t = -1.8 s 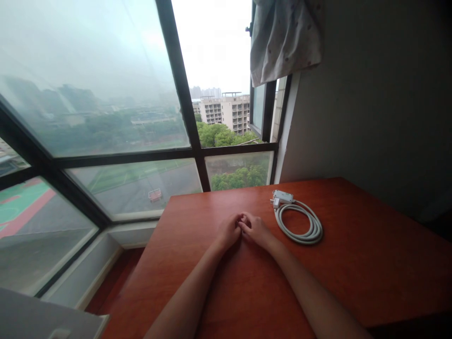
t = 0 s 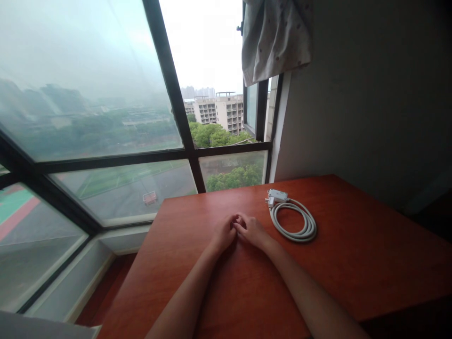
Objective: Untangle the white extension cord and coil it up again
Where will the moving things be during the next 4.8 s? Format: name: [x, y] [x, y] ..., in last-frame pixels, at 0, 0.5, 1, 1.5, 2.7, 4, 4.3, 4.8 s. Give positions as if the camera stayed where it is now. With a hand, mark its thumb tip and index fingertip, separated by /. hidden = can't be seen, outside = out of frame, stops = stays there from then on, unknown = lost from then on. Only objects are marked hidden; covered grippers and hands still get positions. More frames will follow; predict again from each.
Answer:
right hand: [235, 225]/[234, 220] [235, 225]/[234, 221] [235, 225]/[234, 220] [236, 225]/[234, 221] [236, 226]/[234, 220] [236, 226]/[234, 220] [236, 225]/[234, 220] [246, 212]/[243, 203]

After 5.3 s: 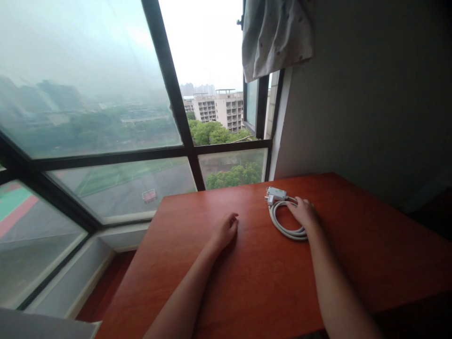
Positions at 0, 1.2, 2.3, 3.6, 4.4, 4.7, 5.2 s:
white extension cord: [288, 215] [245, 236] [244, 233] [243, 221] [234, 217] [235, 219] [232, 221]
left hand: [237, 221]/[239, 216] [232, 221]/[227, 220] [223, 220]/[221, 229] [219, 211]/[217, 211] [180, 204]/[183, 201] [187, 204]/[190, 203] [195, 205]/[198, 205]
right hand: [289, 203]/[295, 200] [251, 220]/[250, 215] [259, 214]/[257, 216] [276, 204]/[276, 205] [295, 203]/[293, 201] [291, 207]/[289, 205] [275, 203]/[275, 197]

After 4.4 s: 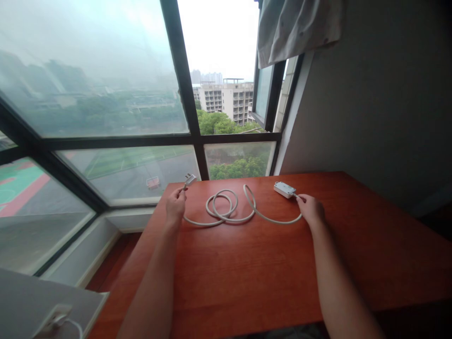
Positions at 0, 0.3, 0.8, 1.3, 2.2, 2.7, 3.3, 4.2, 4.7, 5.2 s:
white extension cord: [237, 208] [237, 210] [235, 211] [235, 209] [246, 204] [241, 207] [242, 207] [244, 202] [248, 209] [247, 209]
left hand: [184, 191]/[187, 189] [191, 192]/[194, 191] [199, 193]/[202, 194] [207, 193]/[210, 191] [219, 197]/[222, 197] [228, 200]/[230, 208] [226, 198]/[229, 203] unknown
right hand: [299, 199]/[297, 197] [294, 203]/[293, 200] [279, 197]/[280, 192] [231, 224]/[224, 221] [248, 202]/[243, 201] [238, 214]/[231, 210] [251, 204]/[248, 191] [301, 182]/[291, 185] [286, 182]/[275, 186] [270, 190]/[262, 188]

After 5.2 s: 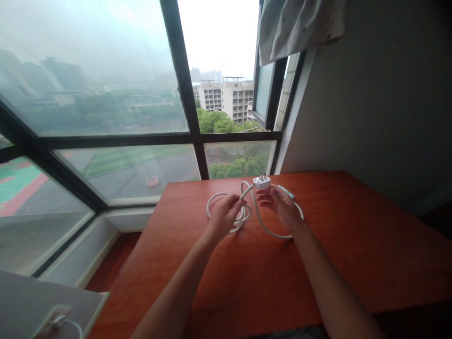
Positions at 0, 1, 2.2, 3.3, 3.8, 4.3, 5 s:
white extension cord: [249, 209] [243, 211] [243, 221] [239, 228] [241, 224] [233, 214] [229, 213]
left hand: [245, 202]/[245, 204] [227, 193]/[228, 196] [235, 197]/[239, 199] [225, 192]/[228, 194] [222, 196]/[224, 194] [214, 192]/[214, 193] [206, 193]/[204, 195]
right hand: [272, 190]/[263, 187] [273, 196]/[268, 193] [248, 211]/[242, 212] [259, 203]/[251, 201] [223, 271]/[207, 255] [227, 260]/[215, 251] [242, 245]/[243, 236]

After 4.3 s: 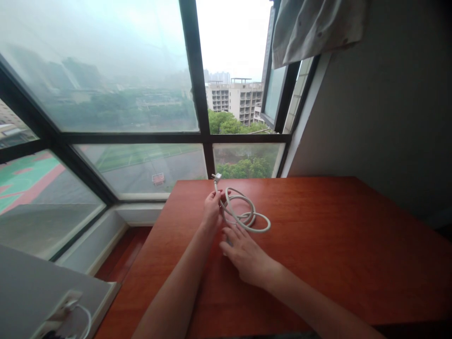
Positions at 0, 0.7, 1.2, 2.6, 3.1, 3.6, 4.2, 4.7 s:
white extension cord: [240, 214] [235, 213] [237, 219] [243, 226] [243, 228] [248, 226] [255, 225] [261, 229]
left hand: [222, 191]/[221, 192] [213, 192]/[212, 194] [191, 189]/[189, 192] [216, 201]/[216, 204] [221, 204]/[221, 208] [222, 205]/[221, 211] [187, 192]/[187, 194] [190, 192]/[190, 194]
right hand: [232, 258]/[221, 249] [248, 245]/[249, 236] [297, 251]/[286, 245] [315, 221]/[311, 217] [308, 203]/[301, 201] [316, 191]/[314, 187] [342, 224]/[340, 215] [343, 210]/[339, 202]

